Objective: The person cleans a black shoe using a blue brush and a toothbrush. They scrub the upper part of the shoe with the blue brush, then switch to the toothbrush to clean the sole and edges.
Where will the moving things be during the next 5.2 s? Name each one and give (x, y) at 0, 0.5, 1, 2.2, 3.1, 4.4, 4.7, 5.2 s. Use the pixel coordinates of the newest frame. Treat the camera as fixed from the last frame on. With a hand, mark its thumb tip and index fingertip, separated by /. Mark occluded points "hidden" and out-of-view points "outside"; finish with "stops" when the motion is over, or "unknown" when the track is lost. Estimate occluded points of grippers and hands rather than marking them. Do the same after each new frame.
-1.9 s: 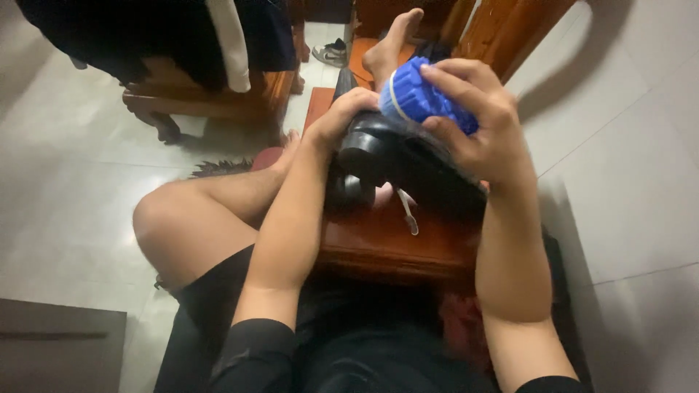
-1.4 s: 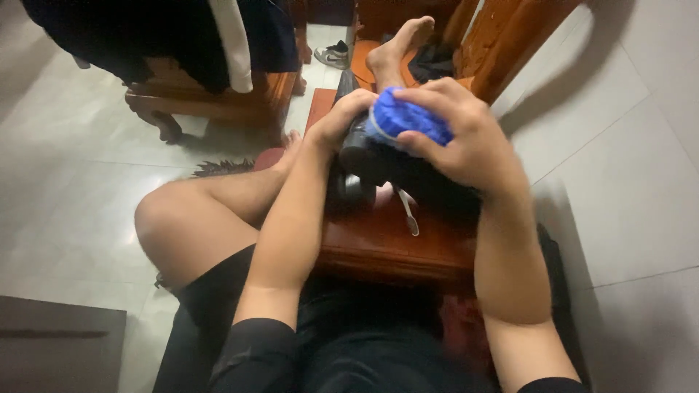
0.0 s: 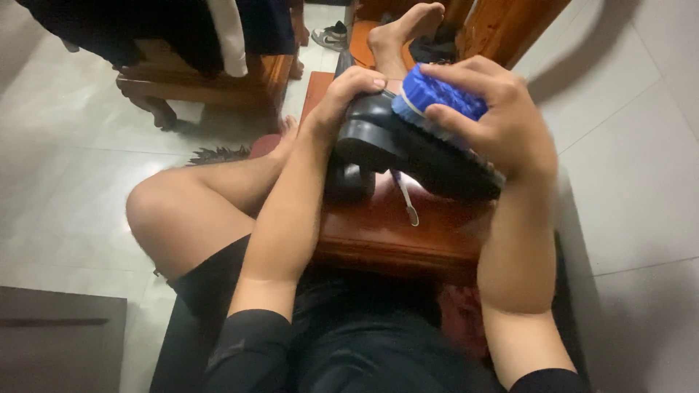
blue scrub brush: (440, 100) (445, 110) (427, 98) (437, 96) (428, 97) (457, 103) (423, 95) (432, 90)
left hand: (383, 84)/(368, 101) (389, 90)/(387, 83) (392, 85)/(400, 83) (398, 92)/(404, 108) (397, 88)/(409, 93) stops
right hand: (429, 112)/(423, 69) (433, 122)/(424, 86) (418, 105)/(416, 68) (425, 103)/(425, 62) (409, 111)/(413, 68) (441, 103)/(445, 72) (406, 106)/(412, 63) (414, 98)/(421, 56)

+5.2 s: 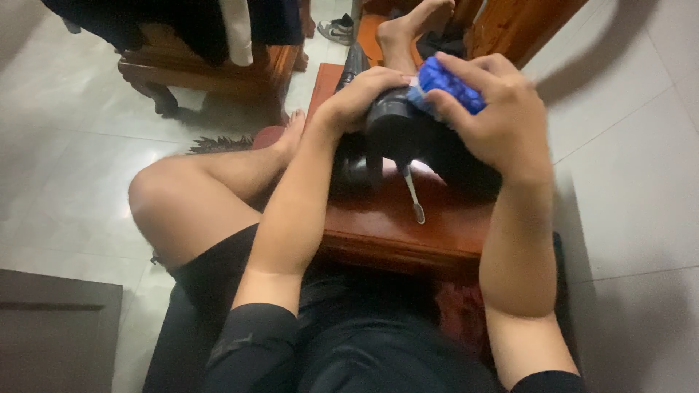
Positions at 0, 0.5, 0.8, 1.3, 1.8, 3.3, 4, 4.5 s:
blue scrub brush: (450, 87) (468, 95) (449, 95) (447, 94) (441, 97) (451, 93) (448, 93) (444, 96)
right hand: (432, 95)/(441, 52) (447, 94)/(457, 62) (429, 108)/(436, 64) (432, 103)/(440, 51) (426, 108)/(433, 54) (435, 97)/(441, 56) (435, 99)/(438, 58) (430, 103)/(435, 61)

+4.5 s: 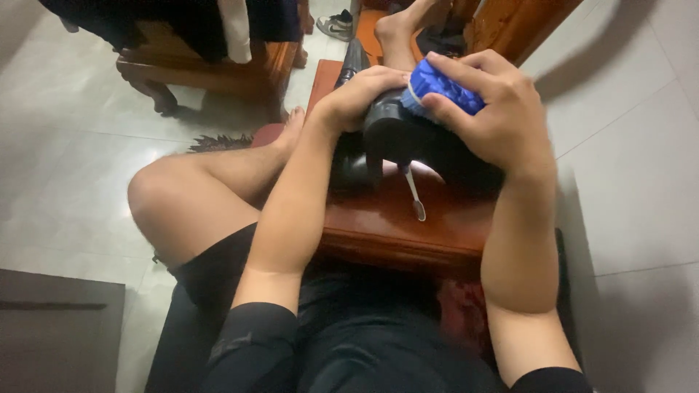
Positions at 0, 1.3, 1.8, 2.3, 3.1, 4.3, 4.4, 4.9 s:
blue scrub brush: (443, 92) (470, 100) (465, 102) (460, 95) (444, 88) (449, 94) stops
right hand: (428, 99)/(434, 55) (453, 98)/(451, 66) (450, 109)/(448, 71) (448, 103)/(445, 60) (427, 98)/(432, 56) (434, 104)/(436, 62) stops

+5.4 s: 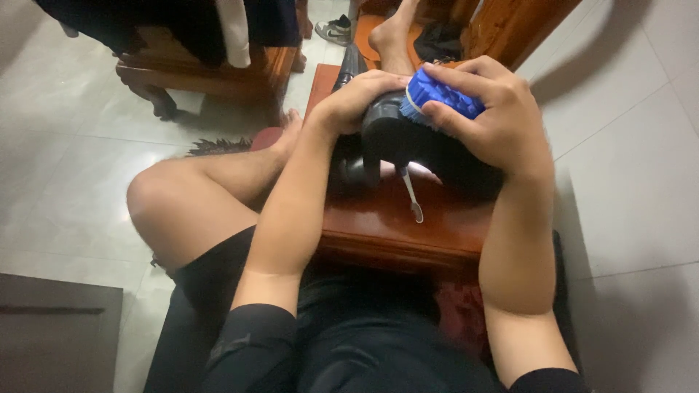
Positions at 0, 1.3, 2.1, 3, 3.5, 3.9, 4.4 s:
blue scrub brush: (441, 97) (456, 97) (445, 93) stops
left hand: (411, 79)/(423, 95) (406, 80)/(420, 91) (436, 82)/(433, 86) (439, 84)/(434, 81) (432, 91)/(427, 92) (430, 93)/(424, 89) (428, 110)/(422, 90)
right hand: (428, 110)/(430, 65) (441, 103)/(441, 64) (423, 100)/(430, 59) stops

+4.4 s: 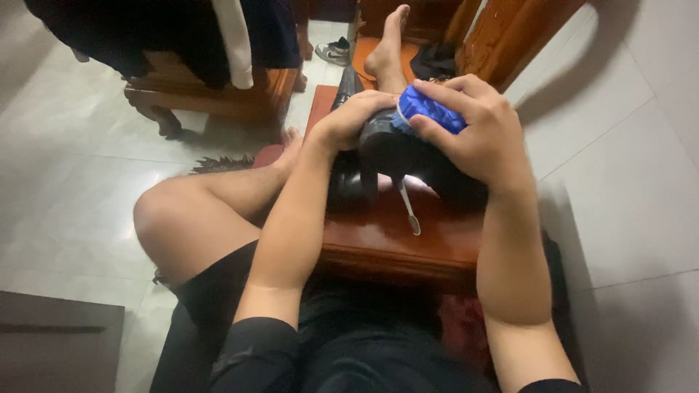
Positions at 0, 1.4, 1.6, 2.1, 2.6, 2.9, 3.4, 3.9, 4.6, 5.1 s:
blue scrub brush: (430, 111) (455, 117) stops
left hand: (421, 127)/(415, 108) (400, 98)/(396, 104) (400, 99)/(401, 107) (400, 99)/(412, 112) (400, 98)/(409, 109) (400, 97)/(411, 112) (400, 99)/(409, 113) (401, 99)/(407, 114) (401, 99)/(412, 110) (400, 99)/(404, 110)
right hand: (413, 122)/(416, 82) (441, 118)/(439, 90) stops

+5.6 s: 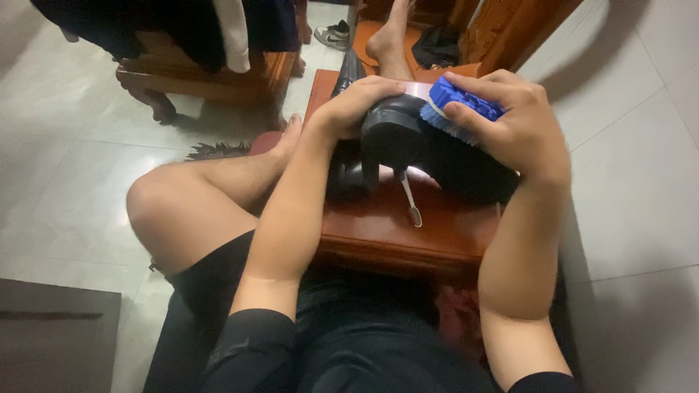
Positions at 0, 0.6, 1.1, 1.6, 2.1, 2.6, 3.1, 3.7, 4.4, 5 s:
right hand: (449, 108)/(449, 76) (448, 107)/(449, 77) (448, 110)/(449, 76) (438, 109)/(439, 71) (454, 115)/(457, 81) (459, 108)/(455, 77) (460, 106)/(454, 77) (461, 107)/(455, 76) (458, 126)/(451, 87) (446, 113)/(446, 79)

